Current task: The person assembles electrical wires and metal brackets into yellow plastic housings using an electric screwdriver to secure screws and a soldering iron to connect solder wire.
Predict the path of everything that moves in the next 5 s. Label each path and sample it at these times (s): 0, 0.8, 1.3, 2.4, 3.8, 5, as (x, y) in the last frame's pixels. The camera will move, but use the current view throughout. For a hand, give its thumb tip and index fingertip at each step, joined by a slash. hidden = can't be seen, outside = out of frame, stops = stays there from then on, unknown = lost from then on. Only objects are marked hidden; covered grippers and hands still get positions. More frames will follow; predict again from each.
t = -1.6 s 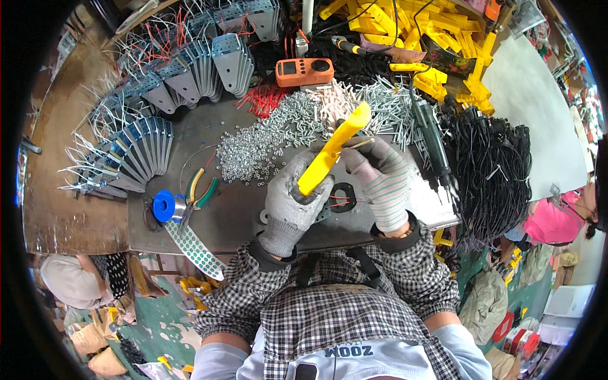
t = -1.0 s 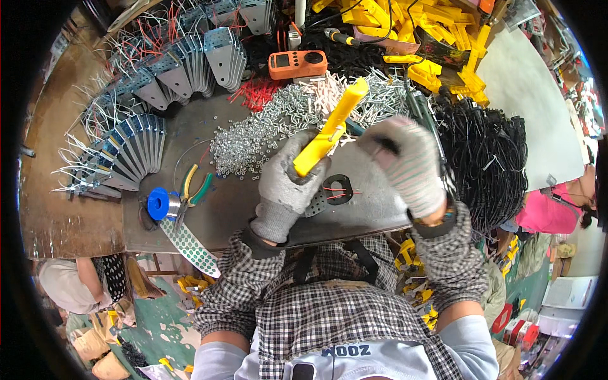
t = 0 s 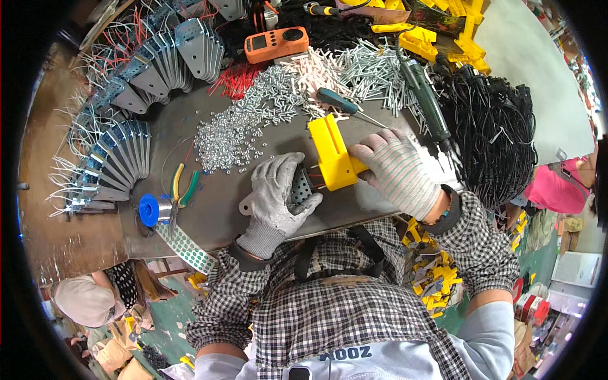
yellow plastic housing: (335, 155) (327, 164) (328, 167) (332, 170) (335, 178) (327, 174)
perforated gray metal bracket with wires: (295, 190) (297, 197) (298, 198) (297, 196) (268, 199) (292, 199)
dark green electric screwdriver: (426, 103) (426, 103) (426, 103) (426, 103) (426, 138) (414, 144)
left hand: (315, 198)/(302, 162) (324, 205)/(304, 166) (325, 210)/(306, 169) (325, 211)/(308, 165) (326, 201)/(337, 155) (289, 189)/(289, 181)
right hand: (366, 174)/(361, 154) (360, 184)/(344, 158) (359, 188)/(347, 167) (356, 188)/(346, 161) (445, 115)/(432, 111) (439, 118)/(427, 121)

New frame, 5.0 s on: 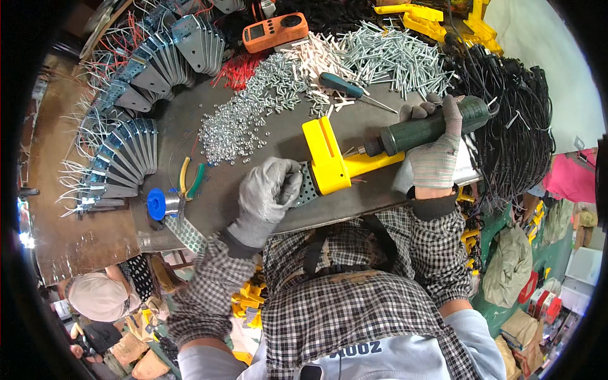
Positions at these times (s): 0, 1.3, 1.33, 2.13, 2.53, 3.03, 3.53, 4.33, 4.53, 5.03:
perforated gray metal bracket with wires: (296, 188) (289, 193) (289, 193) (281, 188) stops
dark green electric screwdriver: (425, 129) (426, 131) (426, 131) (443, 124) (442, 150) (432, 154) (431, 155) (432, 154) (436, 157) (480, 126)
left hand: (295, 178)/(294, 170) (322, 191)/(306, 169) (324, 193)/(307, 169) (269, 138)/(266, 129) (271, 147)/(272, 142) (299, 192)/(296, 188) (305, 195)/(299, 190) (316, 194)/(308, 188) (315, 195)/(308, 191) (308, 198)/(300, 182)
right hand: (451, 101)/(439, 104) (455, 103)/(441, 107) (455, 103)/(441, 107) (469, 99)/(452, 93) (470, 127)/(450, 120) (458, 128)/(442, 128) (459, 129)/(443, 130) (458, 128)/(445, 130) (462, 137)/(445, 134) (481, 105)/(458, 96)

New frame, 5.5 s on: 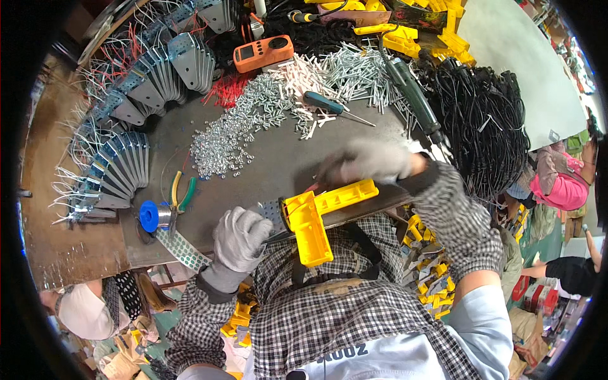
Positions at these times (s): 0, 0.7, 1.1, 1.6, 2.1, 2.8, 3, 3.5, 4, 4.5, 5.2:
yellow plastic housing: (312, 215) (341, 180) (321, 180) stops
perforated gray metal bracket with wires: (269, 215) (286, 187) (288, 196) (282, 193) (280, 185) stops
black power cord: hidden hidden (489, 103) (489, 61) (439, 135) (406, 144) (408, 139) (408, 136) (407, 137) stops
white insulating sleeve: hidden hidden hidden hidden hidden hidden hidden (309, 141) (312, 149) (312, 151) (320, 181)
left hand: (266, 231)/(270, 222) (274, 153)/(275, 148) (300, 208)/(278, 163) (294, 204)/(275, 157) (422, 211)/(423, 199) (302, 123)/(295, 117) (296, 116)/(295, 112) (301, 142)/(303, 133) (306, 151)/(304, 141) (305, 155)/(302, 144) (318, 185)/(317, 174)
right hand: (359, 142)/(351, 138) (310, 188)/(310, 185) (483, 102)/(492, 102) (496, 56)/(502, 60) (452, 99)/(440, 96) (360, 188)/(357, 179) (360, 176)/(357, 178) (355, 159)/(360, 162) (347, 167)/(358, 161) (346, 175)/(356, 170) (343, 191)/(345, 181)

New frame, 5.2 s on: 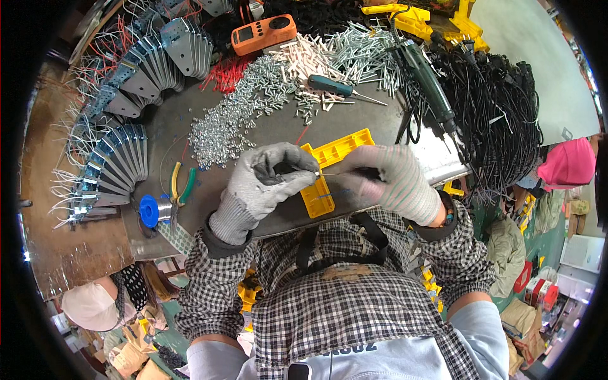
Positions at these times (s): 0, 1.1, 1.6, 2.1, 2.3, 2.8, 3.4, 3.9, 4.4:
black power cord: (409, 128) (418, 110) (408, 125) (408, 123) (410, 123) (411, 125) (402, 131) (402, 132) (406, 123)
white insulating sleeve: (316, 174) (376, 117) (335, 143) (349, 143) (351, 144) (346, 151) (316, 157) hidden hidden
left hand: (315, 177)/(313, 166) (311, 95)/(311, 90) (313, 151)/(314, 136) (299, 155)/(304, 144) (305, 159)/(310, 148) (307, 173)/(312, 162) (315, 161)/(326, 147) (327, 191)/(324, 174) (196, 101)/(193, 97)
right hand: (342, 184)/(343, 172) (378, 134)/(369, 134) (336, 150)/(342, 142) (341, 157)/(344, 150) (342, 157)/(346, 153) (335, 165)/(343, 166) (341, 175)/(341, 167) (354, 188)/(346, 170) (360, 168)/(358, 165)

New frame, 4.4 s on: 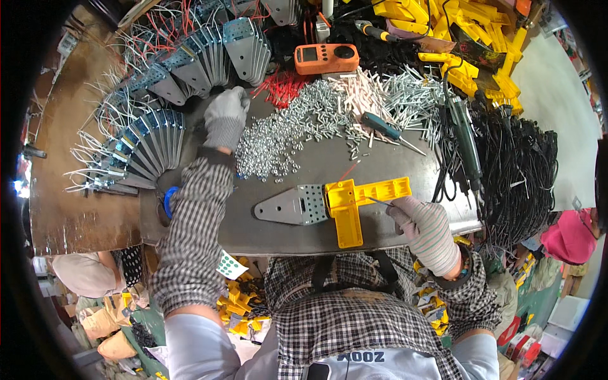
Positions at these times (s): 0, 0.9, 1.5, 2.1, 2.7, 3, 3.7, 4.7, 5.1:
black power cord: (444, 180) (450, 174) (445, 176) (433, 177) (430, 183) (429, 184) (419, 191) (410, 191) (418, 190)
white insulating sleeve: hidden hidden hidden (369, 190) (385, 204) (383, 203) (342, 218) hidden hidden
short red wire: (249, 93) (393, 162) (338, 206) (326, 170) (327, 178) (320, 187) (303, 180) (313, 184) (317, 186)
left hand: (246, 105)/(243, 100) (369, 190)/(361, 154) (345, 212)/(346, 206) (318, 177)/(314, 166) (344, 190)/(343, 185) (333, 193)/(334, 186) (313, 193)/(315, 186) (313, 200)/(314, 195) (321, 194)/(316, 186)
right hand: (395, 212)/(393, 209) (380, 177)/(377, 171) (406, 205)/(404, 198) (373, 194)/(369, 185) (368, 202)/(362, 188) (363, 211)/(364, 197) (335, 199)/(334, 190) (325, 207)/(327, 199) (329, 195)/(334, 197)

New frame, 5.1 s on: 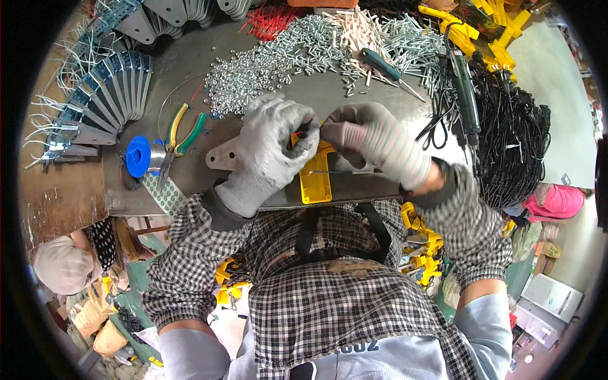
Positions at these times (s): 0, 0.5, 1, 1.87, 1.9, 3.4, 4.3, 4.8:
left hand: (315, 132)/(310, 122) (318, 131)/(316, 123) (321, 130)/(320, 124) (293, 125)/(292, 122) (293, 124)/(292, 122) (295, 147)/(308, 131) (299, 149)/(299, 137) (295, 150)/(295, 137)
right hand: (327, 132)/(332, 135) (335, 138)/(333, 134) (340, 129)/(336, 123) (329, 161)/(328, 149) (329, 162)/(328, 150) (332, 168)/(329, 152) (320, 146)/(321, 133) (314, 152)/(309, 132)

